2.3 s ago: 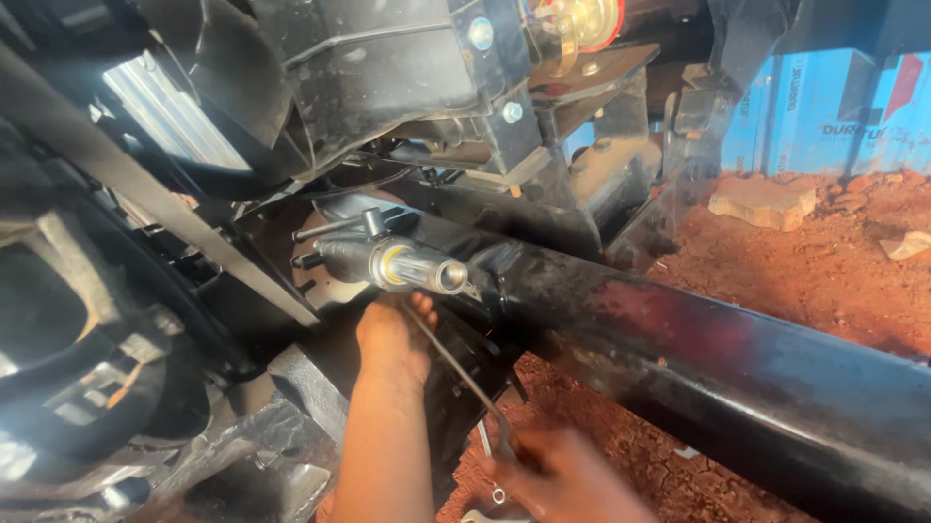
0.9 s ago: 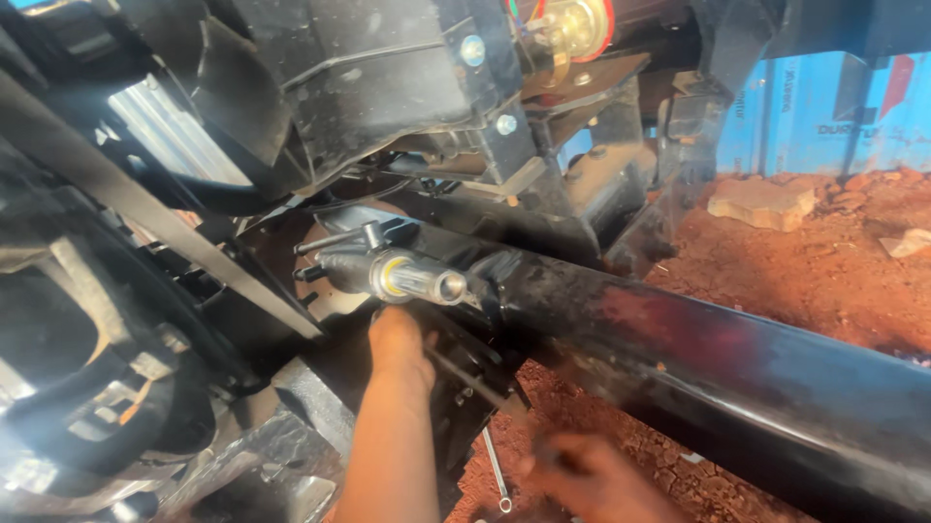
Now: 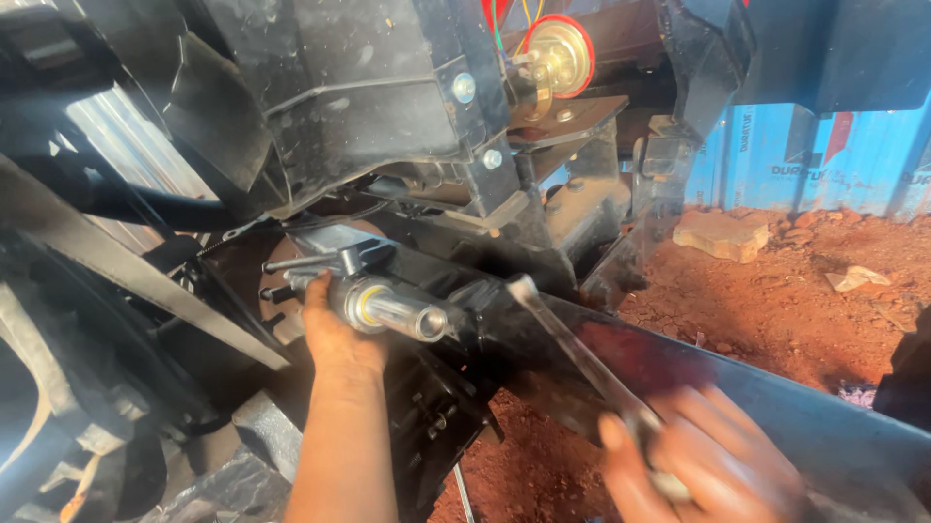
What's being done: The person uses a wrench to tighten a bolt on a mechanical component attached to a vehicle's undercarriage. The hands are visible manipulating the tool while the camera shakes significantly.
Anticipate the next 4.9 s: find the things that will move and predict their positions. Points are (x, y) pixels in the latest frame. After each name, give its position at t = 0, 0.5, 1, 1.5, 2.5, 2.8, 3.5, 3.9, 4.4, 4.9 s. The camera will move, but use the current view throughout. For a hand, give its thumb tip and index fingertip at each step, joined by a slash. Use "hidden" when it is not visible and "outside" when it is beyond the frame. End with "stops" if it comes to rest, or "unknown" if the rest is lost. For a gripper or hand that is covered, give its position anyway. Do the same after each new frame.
long steel combination wrench: (592, 370) (562, 318) (559, 317) (562, 311) (557, 320) stops
black hydraulic cylinder with chrome rod: (354, 298) (355, 296) (360, 295) (361, 294) (358, 295) (370, 296) (359, 304) (336, 273) (357, 285) (355, 282)
left hand: (322, 273)/(338, 265) (325, 270)/(343, 262) (330, 269)/(343, 266) (333, 267)/(343, 264) (333, 266)/(348, 263) (337, 266)/(322, 290) (328, 268)/(343, 272) (336, 267)/(350, 270) (347, 297)/(363, 300) (390, 316)/(404, 314)
right hand: (610, 418)/(653, 460) (580, 393)/(583, 346) (587, 387)/(566, 337) (595, 378)/(579, 344) (425, 333)/(422, 313) (444, 354)/(447, 332) (432, 359)/(418, 299) (337, 281)/(377, 229) (331, 247)/(370, 237) (332, 242)/(361, 240)

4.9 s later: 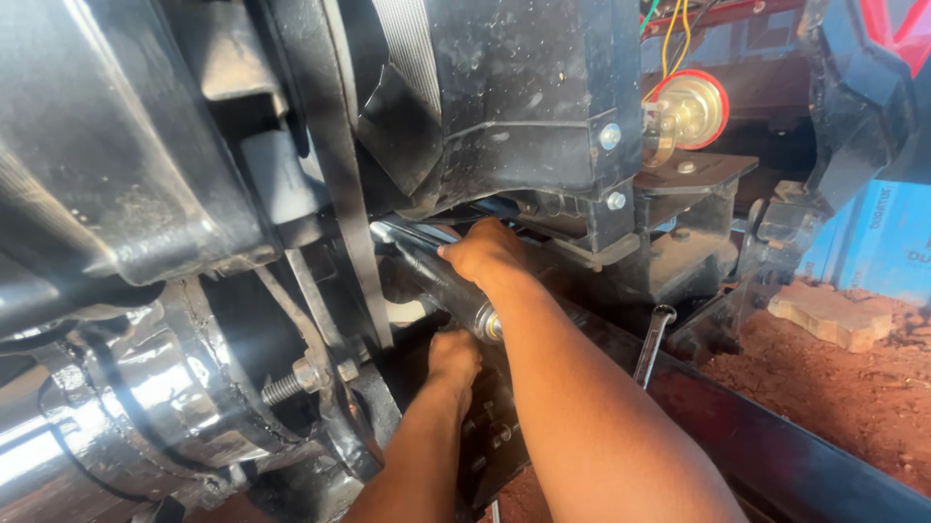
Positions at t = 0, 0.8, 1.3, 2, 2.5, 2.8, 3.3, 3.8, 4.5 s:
left hand: (474, 326)/(488, 327) (475, 324)/(488, 332) (471, 330)/(483, 330) (461, 319)/(484, 341) (462, 314)/(472, 325) (472, 339)/(482, 333) (452, 308)/(475, 331) (455, 316)/(474, 325) (480, 335)/(492, 337)
right hand: (441, 248)/(463, 251) (444, 247)/(475, 244) (444, 246)/(475, 242) (441, 250)/(467, 251) (446, 247)/(476, 246) (445, 245)/(472, 247) (444, 244)/(472, 247) (452, 254)/(480, 256) (452, 270)/(477, 272)

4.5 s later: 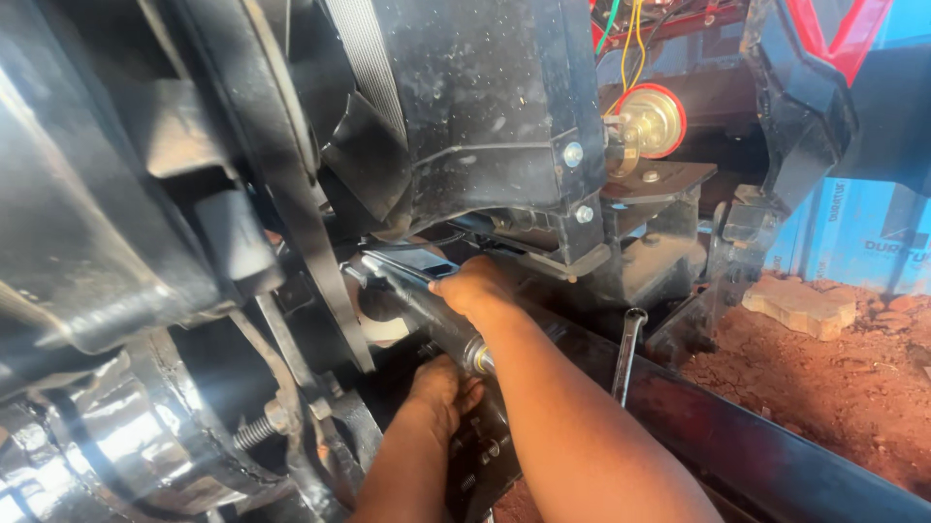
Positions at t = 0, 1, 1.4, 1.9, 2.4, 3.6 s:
black hydraulic cylinder with chrome rod: (442, 318) (436, 318) (441, 320) (441, 320) (445, 319) (456, 351)
left hand: (463, 349)/(475, 350) (454, 362)/(459, 377) (485, 400)/(462, 390) (471, 410)/(461, 399) (409, 313)/(442, 314) (424, 318)/(472, 315)
right hand: (431, 286)/(456, 286) (426, 286)/(453, 286) (427, 284)/(453, 286) (428, 285)/(454, 289) (431, 285)/(453, 288) (457, 325)/(489, 331)

